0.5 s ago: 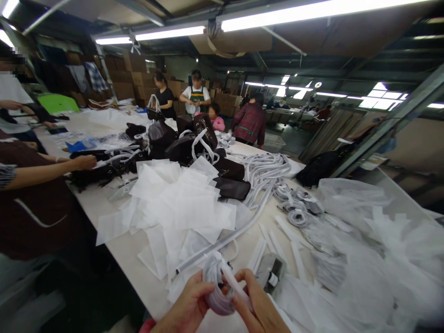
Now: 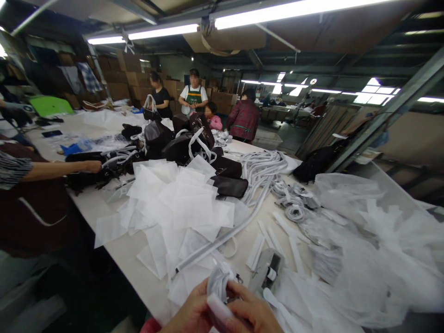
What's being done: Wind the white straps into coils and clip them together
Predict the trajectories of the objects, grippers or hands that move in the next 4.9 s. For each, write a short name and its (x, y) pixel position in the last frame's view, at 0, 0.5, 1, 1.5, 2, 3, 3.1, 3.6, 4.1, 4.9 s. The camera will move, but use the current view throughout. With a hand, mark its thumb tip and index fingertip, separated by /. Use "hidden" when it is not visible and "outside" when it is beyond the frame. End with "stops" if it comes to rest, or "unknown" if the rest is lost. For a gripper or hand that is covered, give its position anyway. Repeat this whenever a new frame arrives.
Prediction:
coiled white strap with metal clips: (221, 288) (224, 290) (221, 291) (221, 289) (216, 278) (211, 287) (212, 287) (210, 291) (210, 290) (217, 299)
white foam wrapping strip: (221, 310) (224, 313) (225, 296) hidden hidden (218, 295) (221, 297) (219, 296) (225, 273) (228, 277)
left hand: (224, 300)/(230, 281) (219, 313)/(231, 286) (218, 297)/(225, 279) (217, 306)/(225, 279) (220, 283)/(219, 269) unknown
right hand: (226, 321)/(220, 325) (230, 322)/(226, 332) (235, 305)/(230, 309) (232, 307)/(226, 308) (224, 298)/(220, 301) (228, 304)/(219, 294) (235, 304)/(225, 288) (224, 280)/(217, 270) (228, 286)/(219, 282) (226, 291)/(233, 265)

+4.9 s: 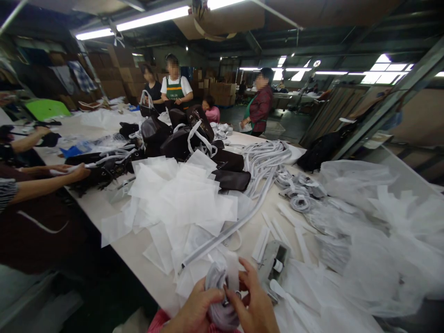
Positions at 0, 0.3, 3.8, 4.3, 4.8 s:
coiled white strap with metal clips: (222, 298) (219, 278) (219, 271) stops
white foam wrapping strip: (233, 273) (250, 281) (239, 294) (242, 312) (243, 316)
left hand: (227, 297)/(232, 279) (218, 275)/(223, 273) (242, 286)/(245, 285) (237, 301)/(243, 305) (232, 298)/(239, 307)
right hand: (232, 287)/(238, 260) (258, 268)/(254, 267) (242, 307)/(238, 291) unknown

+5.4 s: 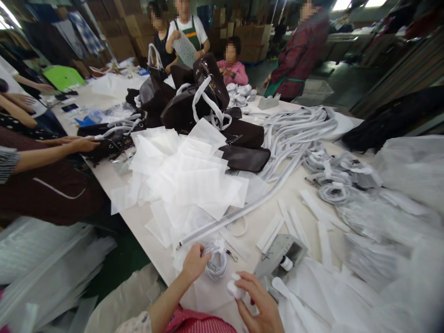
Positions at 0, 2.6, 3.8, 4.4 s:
coiled white strap with metal clips: (215, 261) outside outside outside
white foam wrapping strip: (235, 286) outside hidden outside
left hand: (207, 255)/(205, 255) outside/(239, 314) outside/(243, 307) outside/(240, 311)
right hand: (243, 299)/(235, 287) outside (238, 317)/(246, 323) outside/(238, 324)

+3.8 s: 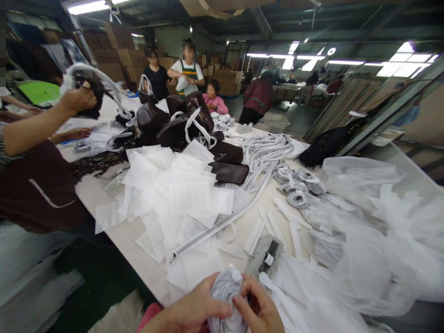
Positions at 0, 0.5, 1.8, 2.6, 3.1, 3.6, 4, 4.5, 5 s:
coiled white strap with metal clips: (228, 302) (226, 305) (223, 307) (226, 309) (224, 307) (224, 308) (225, 312) stops
left hand: (232, 322)/(240, 284) (231, 310)/(238, 285) (218, 329)/(235, 297) (223, 326)/(236, 297) (216, 325)/(230, 298) (223, 320)/(232, 297) (228, 319)/(237, 296) (226, 316)/(235, 293) (230, 324)/(239, 300)
right hand: (236, 298)/(242, 304) (236, 319)/(237, 298) (229, 307)/(231, 317) (236, 324)/(235, 331) (231, 322)/(225, 320) (235, 325)/(227, 323) (234, 309)/(226, 314) (241, 332)/(226, 306) (234, 312)/(229, 316)

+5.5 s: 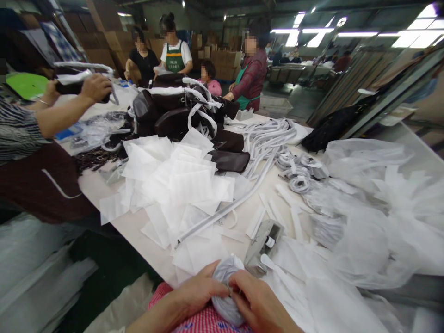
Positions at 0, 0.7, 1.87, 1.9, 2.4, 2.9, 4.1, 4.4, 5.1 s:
coiled white strap with metal clips: (230, 290) (231, 289) (230, 292) (230, 292) (231, 246) (236, 228) (231, 228) (231, 226) (240, 248)
left hand: (226, 301)/(238, 271) (230, 301)/(241, 266) (230, 290)/(234, 272) (230, 290)/(234, 272) (232, 244)/(233, 233) (231, 225)/(231, 228) (217, 234)/(220, 231) (225, 222)/(227, 227) (238, 245)/(237, 236)
right hand: (236, 294)/(233, 298) (237, 290)/(237, 258) (237, 282)/(233, 269) (237, 282)/(233, 269) (242, 248)/(233, 236) (241, 227)/(236, 223) (234, 241)/(240, 220) (237, 238)/(236, 219) (253, 251)/(250, 232)

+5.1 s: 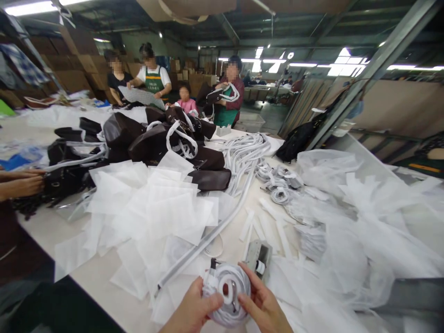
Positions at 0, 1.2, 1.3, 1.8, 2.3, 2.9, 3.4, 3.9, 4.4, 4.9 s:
coiled white strap with metal clips: (226, 292) (222, 328) (224, 326) outside outside outside outside outside outside outside
left hand: (223, 293)/(223, 276) outside/(220, 305) outside/(225, 311) outside outside/(221, 322) outside outside/(235, 331) outside outside/(226, 327) outside/(230, 329)
right hand: (241, 294)/(237, 265) (234, 327)/(240, 330) (233, 325)/(238, 331) outside outside outside outside outside outside/(240, 314) outside/(238, 331)

